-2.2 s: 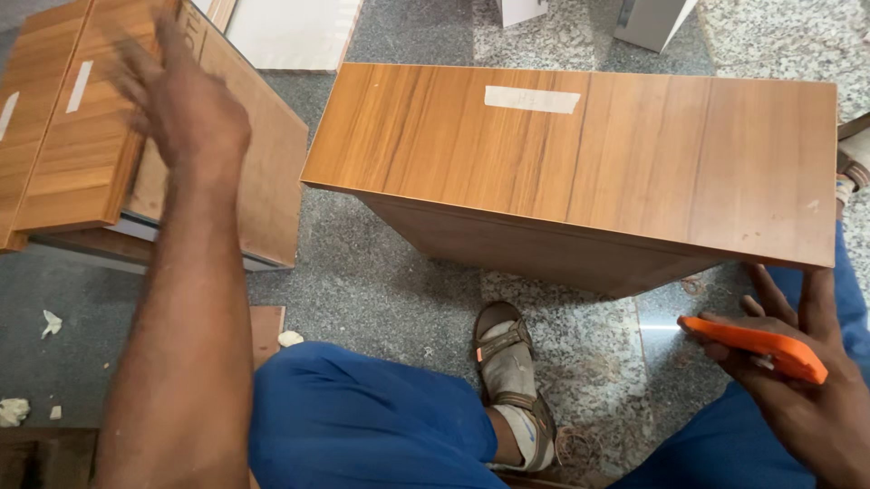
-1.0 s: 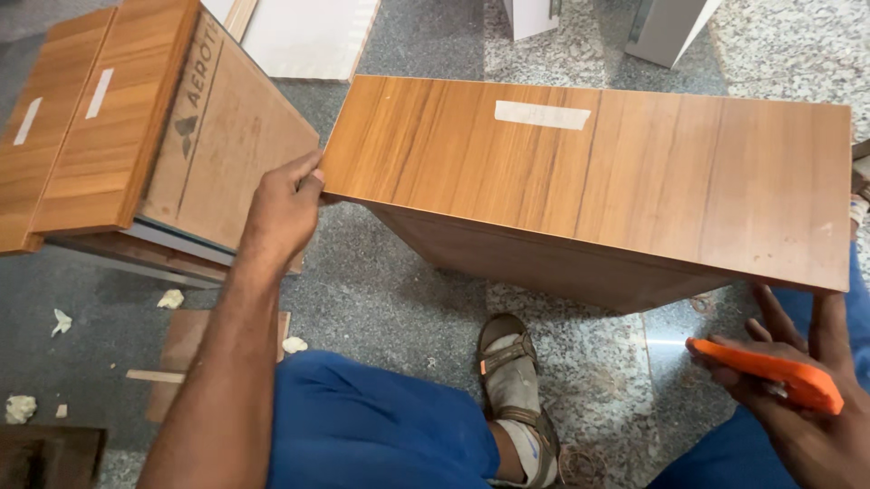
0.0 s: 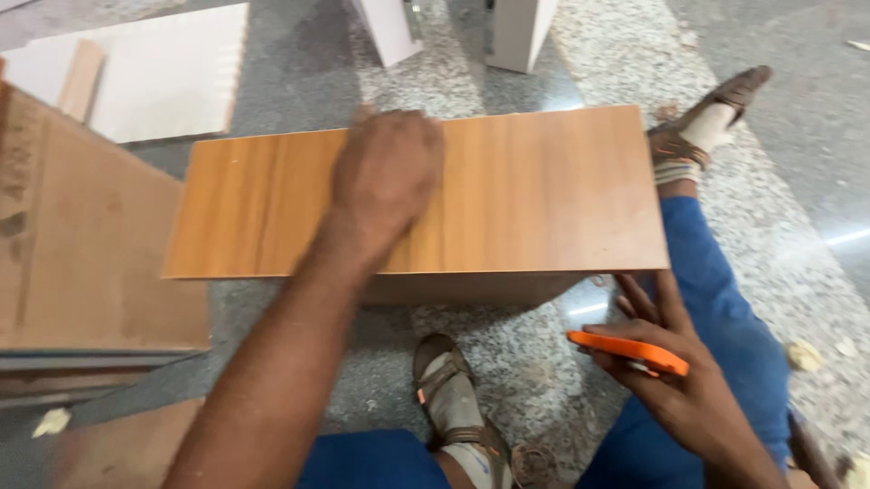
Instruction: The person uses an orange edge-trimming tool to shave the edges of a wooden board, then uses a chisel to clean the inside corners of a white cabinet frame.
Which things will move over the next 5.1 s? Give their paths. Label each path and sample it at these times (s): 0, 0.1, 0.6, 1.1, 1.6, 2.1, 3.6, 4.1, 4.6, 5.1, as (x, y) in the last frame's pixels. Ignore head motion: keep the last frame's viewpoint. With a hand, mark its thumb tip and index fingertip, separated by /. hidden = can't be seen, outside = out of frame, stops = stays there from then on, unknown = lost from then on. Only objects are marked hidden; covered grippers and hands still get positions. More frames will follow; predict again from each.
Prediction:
white drawer with wood-grain front: (428, 211) (428, 211) (428, 211) (428, 211) (428, 211) (428, 211) (407, 202) (399, 201) (386, 226) (392, 283)
orange edge-trimming tool: (631, 353) (626, 350) (684, 341) (809, 385) (800, 436) outside (656, 366) stops
left hand: (431, 136)/(423, 146) (531, 143)/(525, 135) (561, 302)/(563, 214) (283, 260)/(247, 182) (294, 255)/(220, 186) (429, 161)/(411, 136) (210, 156)/(166, 146) (180, 178)/(169, 219) (162, 193)/(168, 235) (316, 216)/(289, 240)
right hand: (603, 361)/(593, 338) (600, 358)/(592, 336) (641, 346)/(637, 298) (764, 365)/(742, 316) (786, 404)/(736, 321) outside (597, 151)/(594, 184) (604, 134)/(632, 156) (398, 124)/(448, 166) (426, 249)/(490, 245)

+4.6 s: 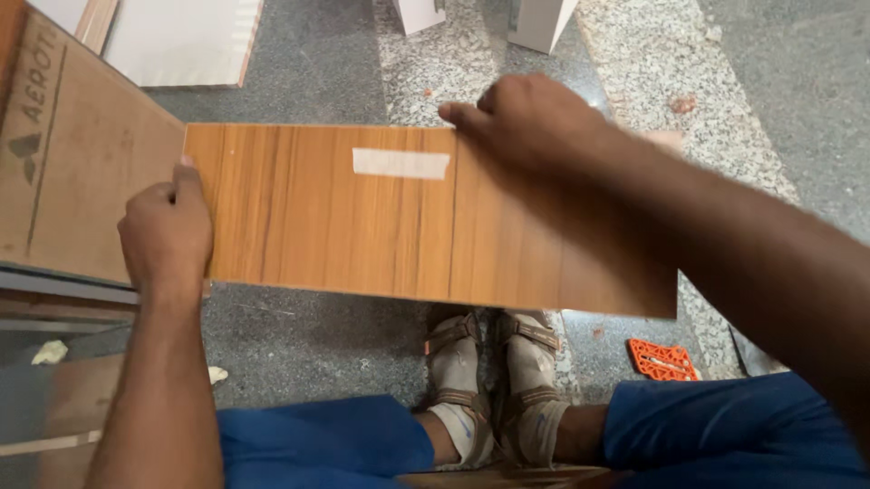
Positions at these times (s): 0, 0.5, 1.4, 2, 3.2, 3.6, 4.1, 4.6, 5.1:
white drawer with wood-grain front: (428, 217) (445, 290) (425, 281) (431, 189) (452, 172) (450, 192) (458, 180) (482, 177) (502, 168)
chisel with blue collar: (754, 357) (754, 357) (754, 357) (754, 357) (754, 357) (754, 357) (758, 371) (849, 256) (623, 127)
left hand: (189, 163)/(192, 205) (350, 198)/(320, 220) (355, 241)/(311, 234) (372, 147)/(325, 137) (436, 283)/(397, 269) (430, 297)/(414, 286) (577, 255)/(578, 251) (549, 256)/(540, 254) (393, 250)/(388, 241)
right hand: (449, 110)/(494, 155) (467, 243)/(530, 241) (530, 287)/(581, 254) (495, 156)/(547, 125) (525, 262)/(551, 243) (611, 265)/(622, 256) (736, 388)/(768, 380) (830, 305)/(833, 288) (651, 161)/(645, 136)

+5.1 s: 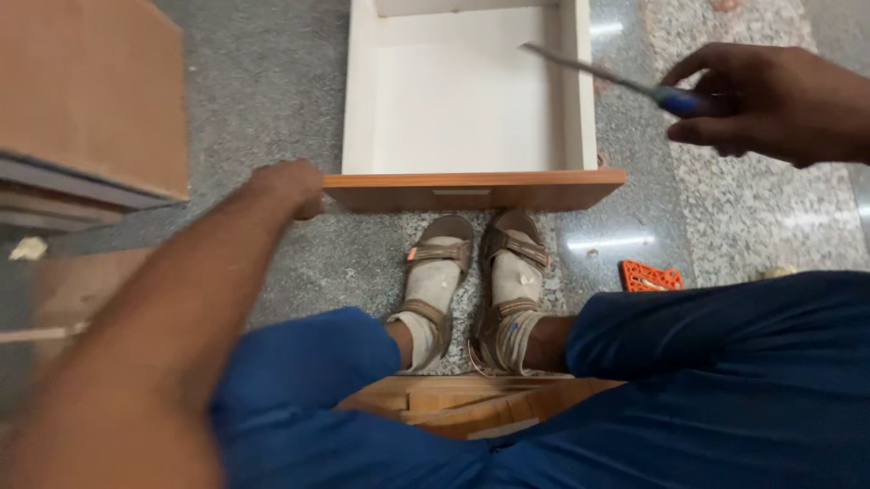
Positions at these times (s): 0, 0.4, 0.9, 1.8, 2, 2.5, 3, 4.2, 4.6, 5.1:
white drawer with wood-grain front: (469, 95) (437, 106) (418, 123) (387, 111) stops
chisel with blue collar: (659, 95) (509, 131) (395, 127) (382, 274) (396, 268) (446, 245) (484, 233) (532, 217) (543, 214) (540, 207)
left hand: (321, 213)/(315, 197) (325, 249)/(311, 236) (370, 288)/(354, 288) (354, 305)/(374, 287) (371, 293)/(402, 279) (412, 280)/(438, 276) (459, 275)/(480, 272) (504, 264)/(525, 253) (516, 253)/(537, 243) (528, 259)/(545, 242)
right hand: (680, 137)/(679, 87) (579, 190)/(561, 173) (472, 218)/(462, 187) (393, 281)/(375, 314) (409, 279)/(387, 307) (456, 275)/(435, 293) (498, 266)/(476, 285) (550, 262)/(534, 280) (560, 264)/(545, 280) (556, 244)/(563, 243)

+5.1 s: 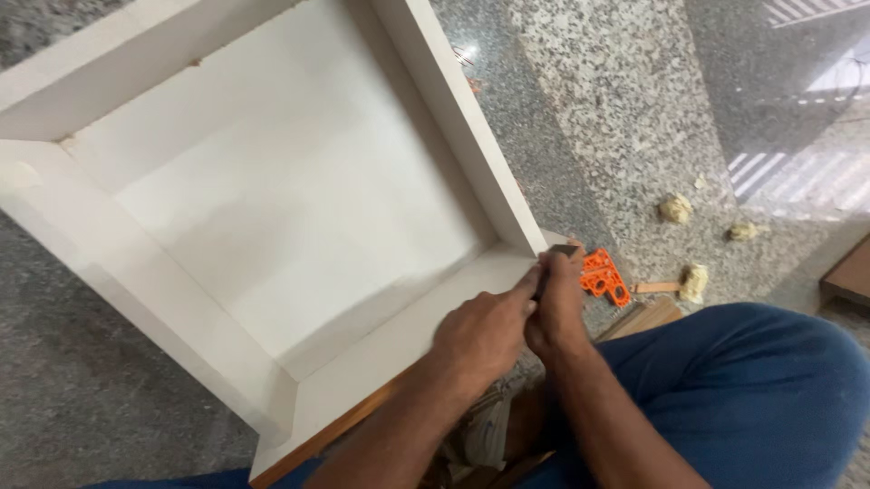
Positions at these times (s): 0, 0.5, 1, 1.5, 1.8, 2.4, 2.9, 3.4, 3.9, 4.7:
chisel with blue collar: (544, 274) (543, 284) (548, 278) (545, 280) (553, 277) (449, 308) (431, 307) (378, 308) (362, 333) (519, 274)
left hand: (534, 307)/(536, 268) (526, 316)/(535, 283) (522, 305)/(538, 270) (527, 301)/(544, 267) (535, 300)/(543, 265) (440, 341)/(433, 289) (432, 333)/(409, 322) (398, 303)/(387, 315) (376, 314)/(382, 331) (442, 304)/(479, 317)
right hand: (541, 253)/(545, 246) (546, 264)/(557, 248) (555, 256)/(545, 248) (549, 256)/(548, 252) (560, 245)/(538, 244) (596, 235)/(596, 238) (550, 243)/(566, 204) (417, 380)/(412, 342) (437, 359)/(424, 280) (566, 261)/(545, 245)

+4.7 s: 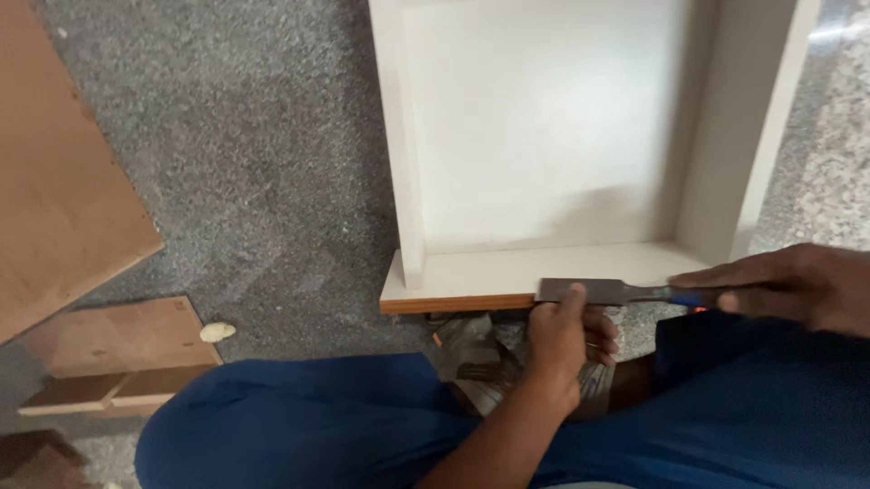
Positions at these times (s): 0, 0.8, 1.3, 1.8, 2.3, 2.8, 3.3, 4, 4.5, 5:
chisel with blue collar: (659, 293) (637, 286) (580, 284) (554, 275) (534, 275) (533, 281) (527, 281) (516, 303) (509, 313) (430, 330)
left hand: (579, 284)/(607, 311) (555, 284)/(580, 310) (497, 278)/(520, 303) (480, 276)/(505, 301) (460, 276)/(478, 301) (450, 282)/(467, 283) (444, 277)/(469, 295) (435, 280)/(461, 286) (425, 279)/(453, 293) (422, 322)/(430, 308)
right hand: (711, 302)/(684, 284) (678, 283)/(657, 277) (635, 276)/(614, 269) (602, 267)/(576, 263) (581, 272)/(552, 267) (572, 282)/(556, 270) (565, 287)/(546, 274) (550, 318)/(542, 298) (546, 334)/(531, 307) (488, 423)/(462, 358)

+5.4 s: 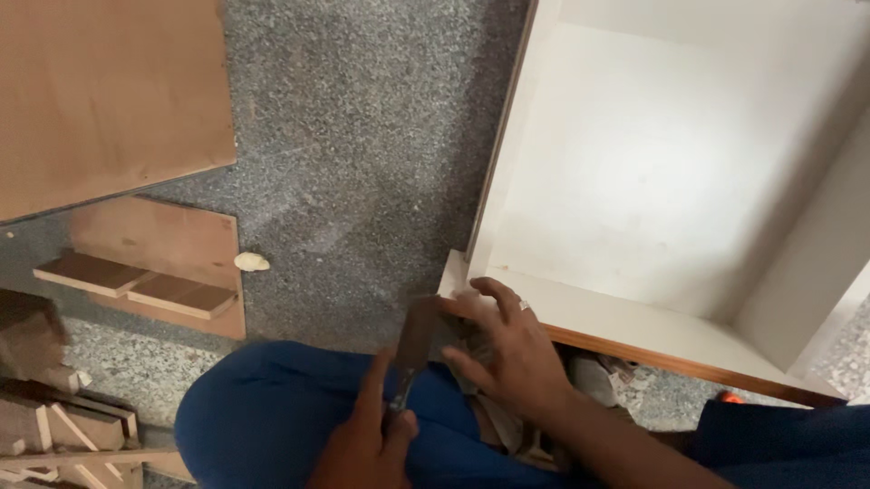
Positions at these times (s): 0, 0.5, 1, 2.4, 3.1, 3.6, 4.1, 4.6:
chisel with blue collar: (401, 387) (408, 363) (408, 352) (396, 332) (393, 352) (392, 342) (407, 329) (392, 335)
left hand: (409, 412)/(388, 353) (400, 425)/(406, 369) (400, 421)/(408, 362) (362, 388)/(374, 352) (382, 389)/(385, 353) (371, 390)/(377, 356) (380, 381)/(385, 344) (376, 396)/(370, 349)
right hand: (449, 356)/(452, 298) (444, 358)/(430, 323) (446, 355)/(433, 315) (450, 358)/(443, 311) (434, 397)/(405, 359) (431, 391)/(436, 366) (431, 380)/(438, 352) (421, 375)/(415, 331)

